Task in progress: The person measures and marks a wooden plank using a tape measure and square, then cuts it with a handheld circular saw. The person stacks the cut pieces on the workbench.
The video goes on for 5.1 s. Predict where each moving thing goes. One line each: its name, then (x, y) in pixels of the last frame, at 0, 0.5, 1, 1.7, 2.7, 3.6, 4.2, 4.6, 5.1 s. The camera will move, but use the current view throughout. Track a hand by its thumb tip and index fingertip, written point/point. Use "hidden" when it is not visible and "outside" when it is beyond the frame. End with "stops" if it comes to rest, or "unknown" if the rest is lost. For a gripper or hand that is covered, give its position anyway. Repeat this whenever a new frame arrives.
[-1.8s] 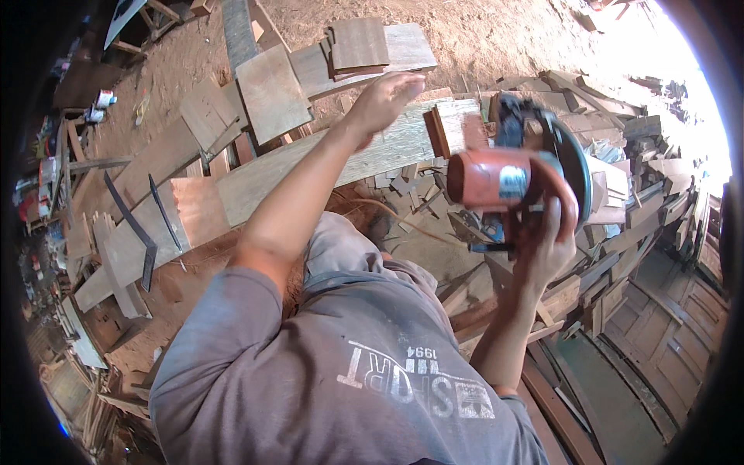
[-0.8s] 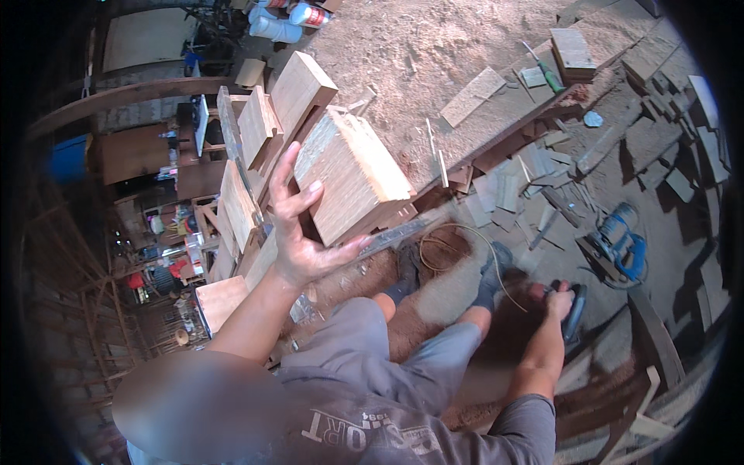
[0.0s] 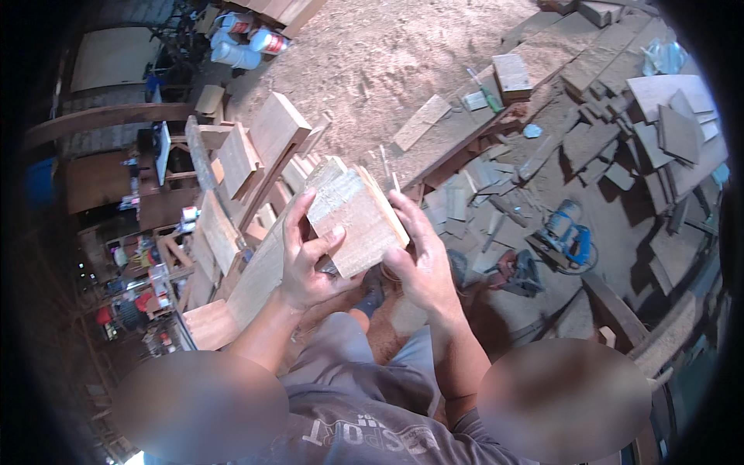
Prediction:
square wood piece with a grey weathered band: (356, 222) (506, 128) (513, 67) (502, 69) stops
stack of small square wood pieces: hidden hidden hidden (456, 222) (474, 202) (327, 265) (233, 287) (223, 299) (243, 308)
left hand: (368, 270)/(344, 232) (337, 248)/(300, 190) (331, 251)/(302, 197) (322, 272)/(292, 197) (329, 254)/(305, 188) (296, 290)/(311, 249) (230, 300)/(239, 278) (239, 308)/(246, 284) (230, 316)/(237, 283)
right hand: (384, 246)/(398, 195) (519, 135)/(527, 135) (528, 69)/(540, 73) (466, 206)/(487, 208) (476, 197)/(482, 201) (337, 299)/(350, 286) (279, 319)/(267, 302) (227, 344)/(212, 288) (201, 266)/(220, 242)

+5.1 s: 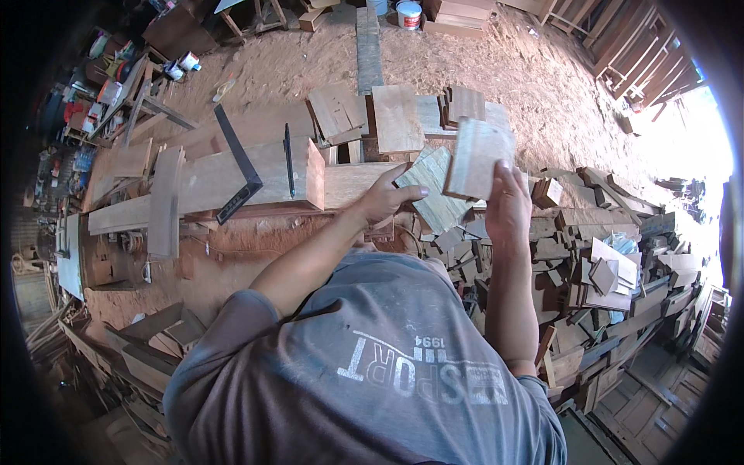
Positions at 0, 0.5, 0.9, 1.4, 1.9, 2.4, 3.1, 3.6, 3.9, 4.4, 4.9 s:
stack of small square wood pieces: (434, 193) (434, 183) (426, 174) (430, 173) (426, 178) (426, 237) (425, 203) (449, 180) (454, 196) (428, 184) (432, 179)
reddish-brown square wood piece: (479, 159) (518, 187) (512, 185) (453, 199) (501, 198) (455, 194) (538, 204) (478, 214) hidden hidden hidden
left hand: (427, 190)/(429, 172) (421, 185)/(424, 171) (408, 173)/(419, 168) (428, 188)/(422, 172) (398, 164)/(412, 162) (439, 174)/(449, 187) (406, 165)/(448, 175) (420, 182)/(447, 146) (414, 173)/(434, 152) (420, 196)/(412, 145) (429, 196)/(422, 166)
right hand: (504, 160)/(498, 156) (526, 206)/(535, 202) (518, 206)/(538, 198) (453, 212)/(467, 200) (509, 217)/(509, 207) (477, 201)/(465, 177) (544, 231)/(531, 220) (477, 237)/(467, 235) (460, 215)/(458, 207) (454, 191)/(442, 158) (471, 189)/(459, 167)

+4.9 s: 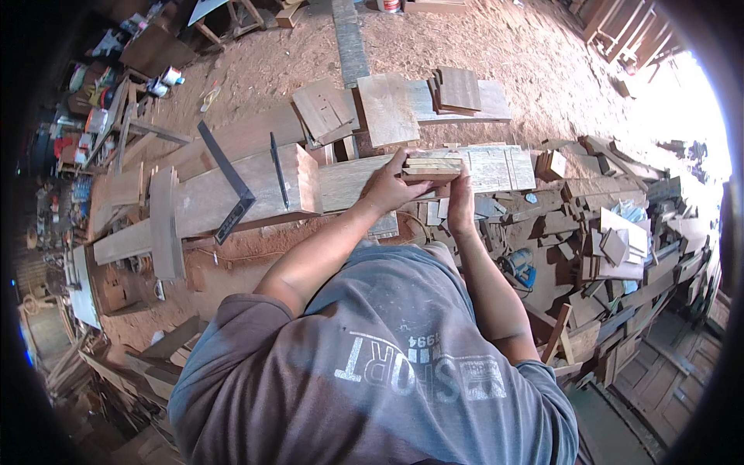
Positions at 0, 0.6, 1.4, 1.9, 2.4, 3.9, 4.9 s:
stack of small square wood pieces: (431, 169) (424, 170) (410, 165) (412, 167) (411, 166) (425, 154) (444, 150)
left hand: (430, 187)/(419, 156) (426, 187)/(410, 158) (411, 189)/(413, 171) (412, 188)/(414, 170) (413, 187)/(416, 169) (429, 180)/(424, 156) (412, 110)/(438, 138)
right hand: (473, 175)/(458, 152) (452, 185)/(451, 158) (411, 202)/(446, 159) (420, 199)/(457, 160) (416, 201)/(451, 163) (439, 174)/(445, 156) (470, 139)/(449, 153)

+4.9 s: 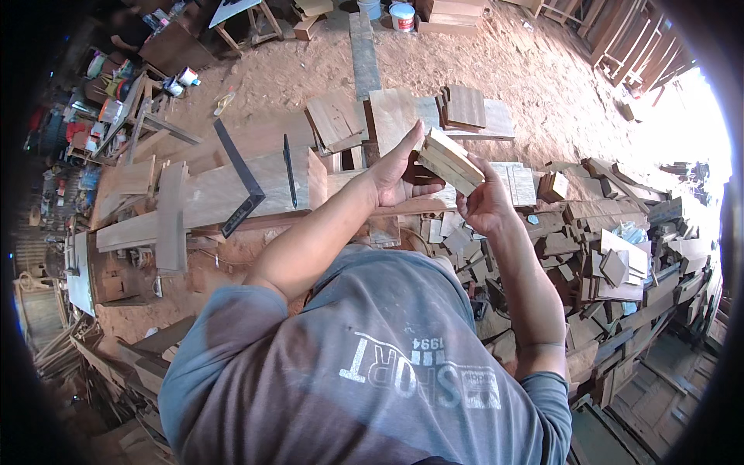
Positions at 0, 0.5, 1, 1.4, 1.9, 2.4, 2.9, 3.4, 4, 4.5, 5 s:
stack of small square wood pieces: (449, 162) (447, 164) (442, 162) (433, 171) (451, 178) (451, 177) (457, 178) (451, 182) (456, 173) (448, 195) (448, 201)
left hand: (421, 121)/(444, 151) (411, 135)/(431, 157) (428, 164)/(425, 143) (416, 171)/(422, 150) (441, 186)/(465, 164) (439, 188)/(466, 166) (444, 186)/(455, 163) (444, 188)/(454, 160) (444, 194)/(430, 151) (435, 187)/(421, 156) (431, 195)/(437, 167)
right hand: (474, 153)/(454, 166) (471, 168)/(445, 183) (460, 162)/(462, 171) (467, 191)/(457, 177) (496, 207)/(495, 203) (482, 195)/(491, 178) (469, 186)/(471, 173) (461, 187)/(464, 155) (473, 189)/(471, 161) (459, 206)/(455, 192) (466, 211)/(449, 199)

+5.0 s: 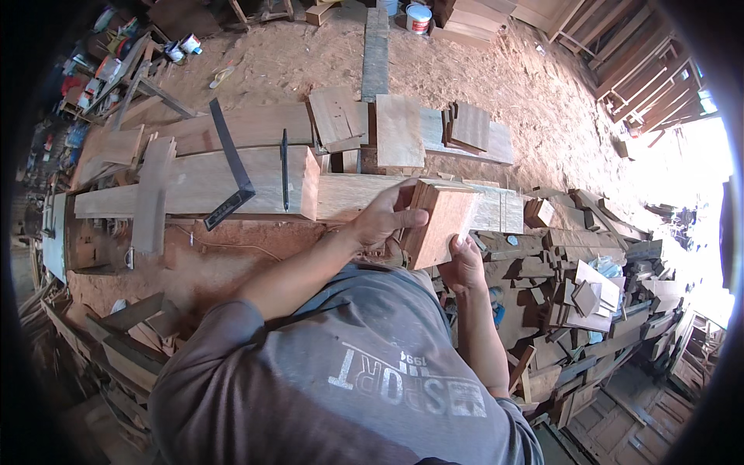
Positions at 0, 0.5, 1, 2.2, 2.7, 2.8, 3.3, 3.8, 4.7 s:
stack of small square wood pieces: (441, 223) (418, 217) (410, 208) (398, 199) (403, 193) (406, 194) (416, 200) (404, 210) (441, 198)
reddish-brown square wood piece: hidden hidden (473, 202) hidden (463, 222) (463, 222) hidden hidden hidden
grey-green square wood piece: hidden hidden hidden (456, 199) (466, 206) (476, 208) (473, 213) (462, 203) hidden
left hand: (428, 219)/(436, 188) (409, 211)/(431, 188) (409, 216)/(416, 170) (392, 202)/(410, 167) (410, 216)/(403, 151) (419, 219)/(402, 150) (418, 207)/(409, 172) (403, 198)/(412, 193) (447, 210)/(417, 167)
right hand: (457, 235)/(440, 218) (435, 226)/(454, 207) (452, 218)/(489, 197) (479, 218)/(475, 192) (490, 227)/(494, 216) (495, 221)/(501, 214) (429, 224)/(431, 210) (445, 223)/(478, 203) (454, 223)/(463, 202)

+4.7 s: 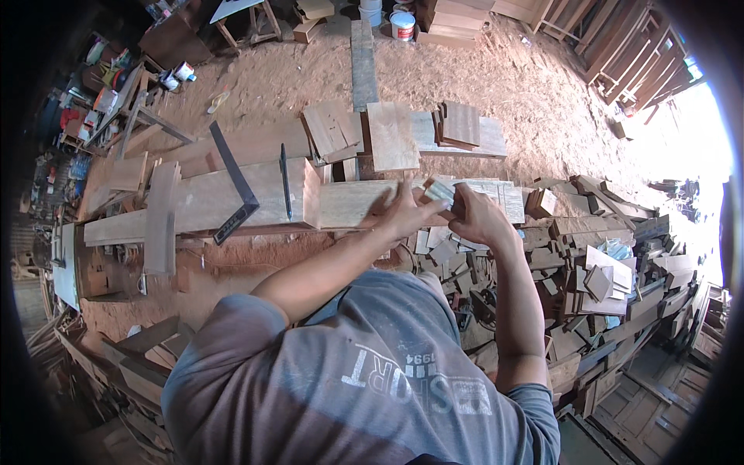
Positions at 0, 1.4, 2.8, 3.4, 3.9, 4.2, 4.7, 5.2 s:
stack of small square wood pieces: (438, 195) (438, 200) (459, 204) (452, 203) (440, 202) (442, 201) (444, 200) (456, 209)
left hand: (445, 206)/(412, 169) (437, 215)/(429, 183) (442, 203)/(452, 188) (435, 212)/(445, 182) (434, 218)/(430, 188) (438, 222)/(432, 188) (443, 223)/(436, 193) (414, 241)/(410, 205)
right hand: (454, 218)/(460, 196) (439, 216)/(453, 184) (486, 227)/(496, 207) (462, 216)/(471, 192) (445, 224)/(449, 194) (449, 217)/(455, 194) (450, 213)/(458, 182) (461, 203)/(454, 180)

